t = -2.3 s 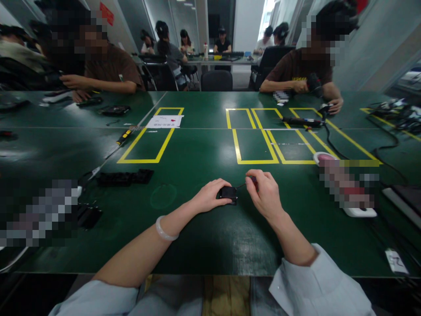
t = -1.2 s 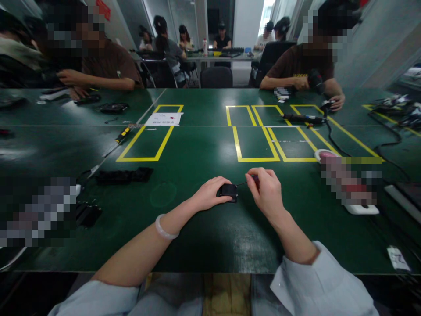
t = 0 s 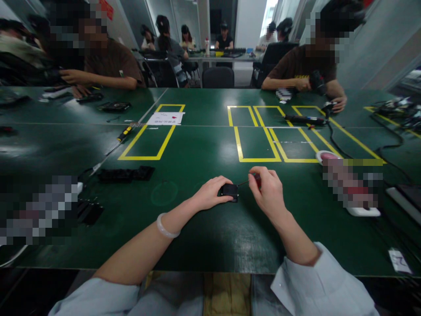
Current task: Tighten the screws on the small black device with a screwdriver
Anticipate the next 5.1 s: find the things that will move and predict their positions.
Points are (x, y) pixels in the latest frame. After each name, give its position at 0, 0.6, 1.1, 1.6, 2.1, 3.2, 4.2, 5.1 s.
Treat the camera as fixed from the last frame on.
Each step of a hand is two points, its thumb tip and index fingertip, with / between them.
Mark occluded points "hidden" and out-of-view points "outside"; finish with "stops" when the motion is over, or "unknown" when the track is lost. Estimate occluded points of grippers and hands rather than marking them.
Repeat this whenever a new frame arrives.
right hand: (251, 177)/(249, 174) (251, 177)/(248, 174) (250, 177)/(248, 174) (250, 178)/(248, 175) (250, 178)/(248, 176) (250, 179)/(248, 175) (248, 180)/(246, 178) (255, 178)/(257, 183)

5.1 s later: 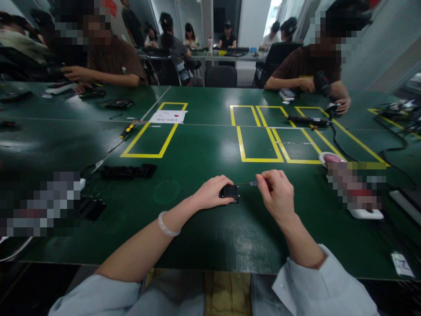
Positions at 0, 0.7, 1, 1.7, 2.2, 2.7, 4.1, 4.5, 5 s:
right hand: (258, 178)/(260, 183) (258, 177)/(261, 183) (258, 178)/(261, 183) (258, 178)/(261, 184) (256, 178)/(260, 183) (249, 181)/(253, 184) (251, 178)/(254, 181) (255, 177)/(253, 175) (253, 177)/(253, 177)

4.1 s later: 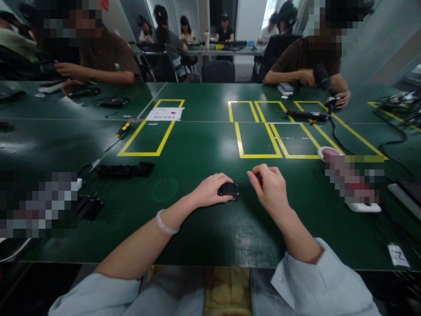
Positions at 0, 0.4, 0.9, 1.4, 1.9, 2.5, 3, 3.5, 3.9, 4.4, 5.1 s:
small red-handled screwdriver: (255, 177) (255, 176) (255, 176) (255, 177) (255, 177) (244, 172) (243, 170) (243, 169) (243, 169) (245, 170) (248, 170)
right hand: (249, 174)/(252, 177) (253, 173)/(251, 171) (251, 173)/(251, 173) (250, 173)/(251, 176) (251, 174)/(250, 172) (237, 168)/(241, 169) (236, 165)/(237, 159) (239, 164)/(236, 158) (241, 164)/(236, 159) (242, 165)/(240, 157) (243, 167)/(241, 161)

